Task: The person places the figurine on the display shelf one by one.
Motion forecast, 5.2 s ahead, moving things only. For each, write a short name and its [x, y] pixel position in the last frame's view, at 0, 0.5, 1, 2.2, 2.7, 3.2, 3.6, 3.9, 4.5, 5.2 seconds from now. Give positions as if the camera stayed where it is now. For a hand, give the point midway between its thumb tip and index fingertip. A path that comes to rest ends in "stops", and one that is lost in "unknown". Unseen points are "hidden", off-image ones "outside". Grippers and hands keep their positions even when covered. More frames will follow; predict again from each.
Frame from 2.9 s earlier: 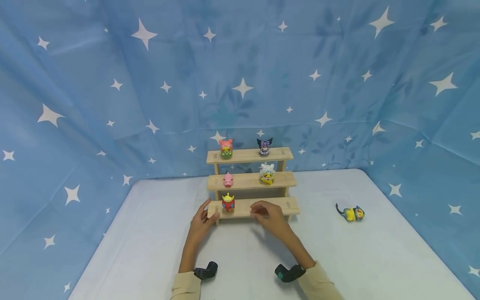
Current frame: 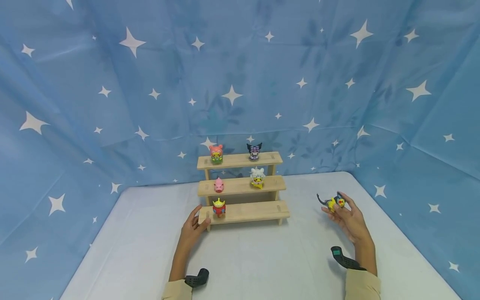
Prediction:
yellow Pikachu figurine in black and blue costume: [335, 203] [326, 198] [298, 199] [261, 205] stops
right hand: [341, 199] [329, 201] [303, 200] [264, 204] [263, 206] stops

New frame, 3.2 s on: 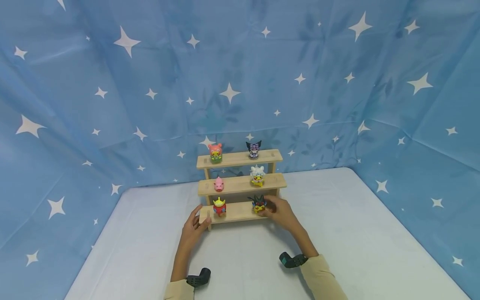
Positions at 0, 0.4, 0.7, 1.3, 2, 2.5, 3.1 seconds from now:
right hand: [264, 207] [263, 207] [264, 208] [264, 207] [264, 208] [265, 206] [279, 205]

